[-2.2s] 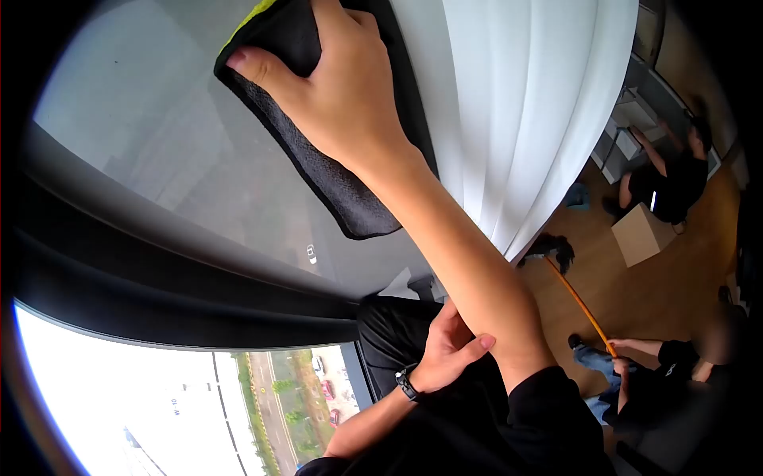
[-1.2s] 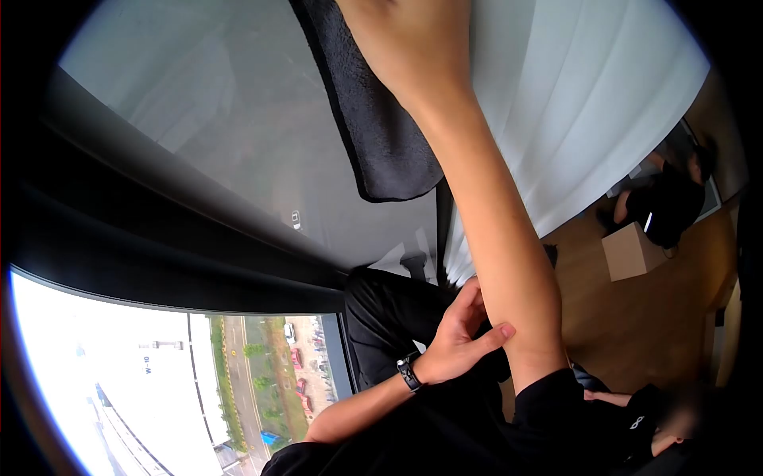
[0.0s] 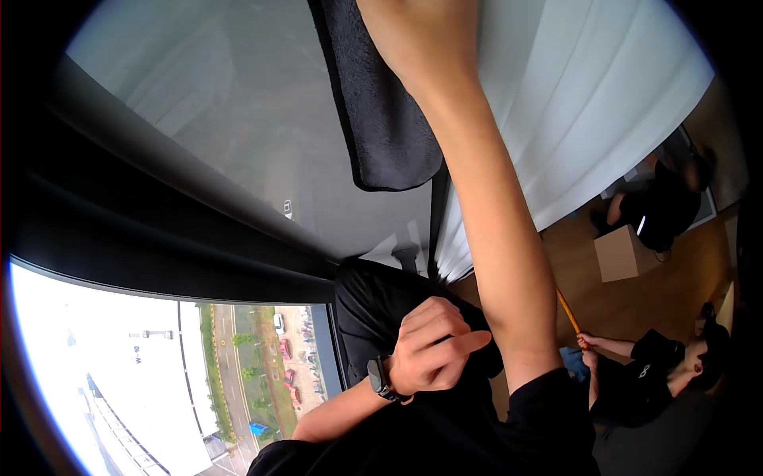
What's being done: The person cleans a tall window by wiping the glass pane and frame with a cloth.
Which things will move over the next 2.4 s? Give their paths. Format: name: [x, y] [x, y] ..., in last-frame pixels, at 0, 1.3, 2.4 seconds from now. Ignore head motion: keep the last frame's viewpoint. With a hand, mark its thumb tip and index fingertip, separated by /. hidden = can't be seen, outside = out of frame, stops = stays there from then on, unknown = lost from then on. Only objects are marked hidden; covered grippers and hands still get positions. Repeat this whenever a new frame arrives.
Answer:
yellow and dark gray cleaning cloth: [379, 95] [372, 104] [350, 34]
left hand: [458, 338]/[484, 334] [399, 326]/[419, 317] [467, 10]/outside

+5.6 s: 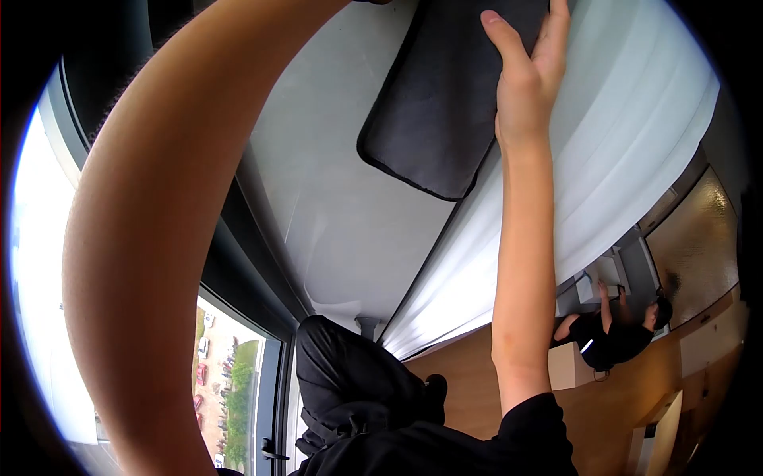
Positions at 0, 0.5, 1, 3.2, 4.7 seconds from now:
yellow and dark gray cleaning cloth: hidden hidden [437, 116] [427, 129] [430, 126]

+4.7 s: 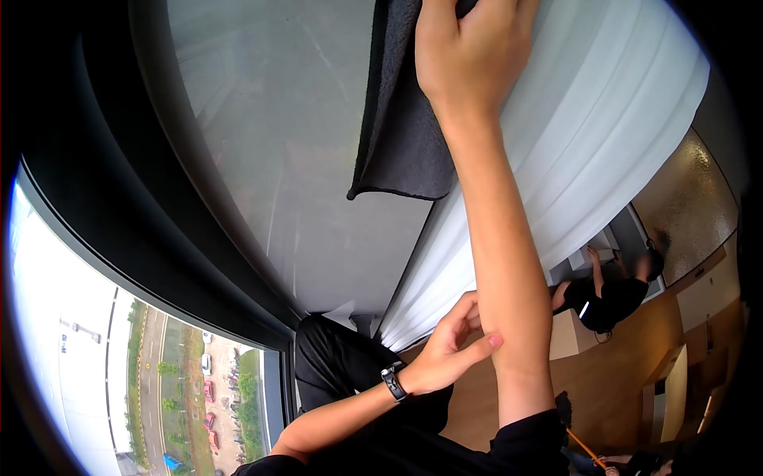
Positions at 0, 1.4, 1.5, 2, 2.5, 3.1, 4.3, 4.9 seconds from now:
yellow and dark gray cleaning cloth: [408, 95] [401, 100] [415, 105] [396, 113] [400, 104] [404, 101] [405, 103] [450, 102]
left hand: [500, 338]/[502, 292] [486, 351]/[484, 314] [487, 353]/[481, 327] [491, 344]/[472, 349] [492, 350]/[476, 359] [489, 351]/[476, 358] [407, 315]/[414, 335] [343, 365]/[323, 331]
right hand: outside outside outside outside outside outside outside [485, 38]/[458, 24]

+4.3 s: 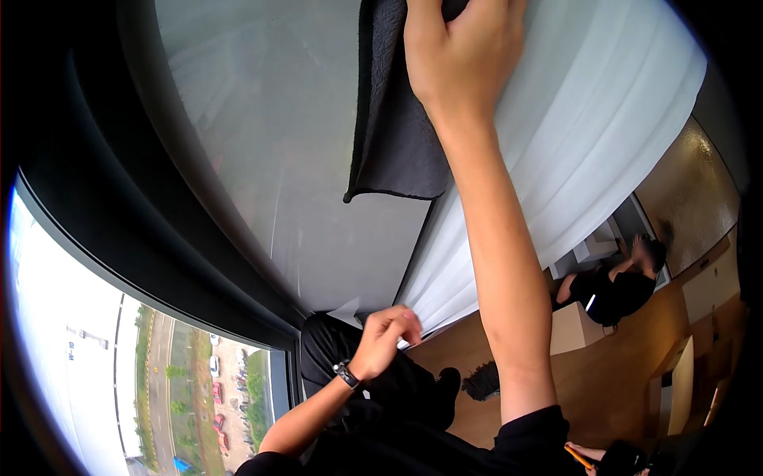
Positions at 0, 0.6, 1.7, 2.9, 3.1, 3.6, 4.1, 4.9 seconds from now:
yellow and dark gray cleaning cloth: [396, 101] [444, 98] [411, 262] [438, 230] [431, 228] [432, 227] [427, 235] [403, 259]
left hand: [409, 313]/[416, 332] [349, 364]/[328, 330] [348, 364]/[328, 330] [350, 360]/[331, 328] [394, 348]/[397, 341] [448, 355]/[464, 361] [454, 325]/[483, 341] [448, 369]/[460, 376]
right hand: outside [477, 31]/[449, 18] [405, 224]/[393, 217] [431, 197]/[419, 190] [425, 207]/[415, 193] [424, 203]/[413, 195] [413, 217]/[406, 208] [384, 252]/[400, 235]

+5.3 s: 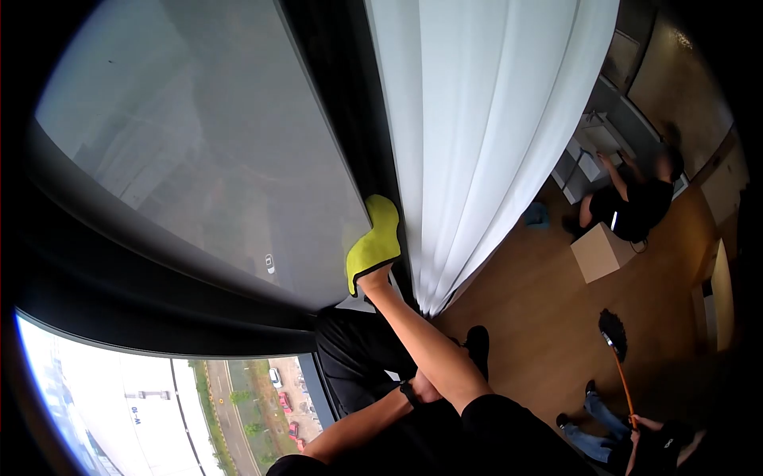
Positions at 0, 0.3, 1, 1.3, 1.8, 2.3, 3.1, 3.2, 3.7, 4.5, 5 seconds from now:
left hand: [445, 347]/[461, 356] [447, 347]/[468, 352] [434, 344]/[455, 348] [429, 337]/[458, 341] [443, 348]/[473, 358] [423, 345]/[451, 351] [431, 351]/[459, 358] [436, 353]/[459, 357] [450, 347]/[462, 363] [445, 357]/[466, 366] [437, 359]/[458, 368]
right hand: [361, 237]/[370, 215] [361, 238]/[369, 219] [362, 235]/[372, 216] [361, 233]/[372, 215] [367, 236]/[377, 218] [369, 233]/[379, 214] [368, 237]/[377, 218] [368, 239]/[377, 220] [367, 238]/[377, 219] [371, 245]/[370, 233] [363, 242]/[376, 225]

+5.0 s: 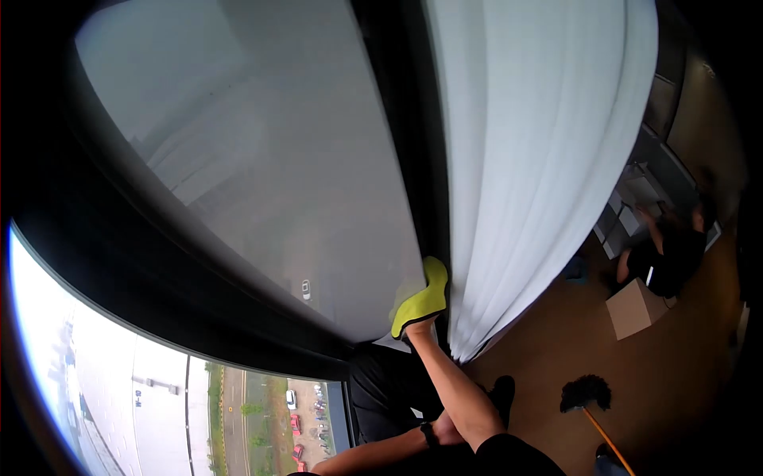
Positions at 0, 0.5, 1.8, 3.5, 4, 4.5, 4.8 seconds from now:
yellow and dark gray cleaning cloth: [422, 299] [414, 301] [385, 168] hidden hidden [402, 231] [398, 234]
left hand: [466, 400]/[484, 411] [468, 402]/[489, 413] [421, 309]/[422, 296] unknown
right hand: [414, 284]/[428, 270] [405, 297]/[408, 285] [391, 192]/[387, 179] unknown

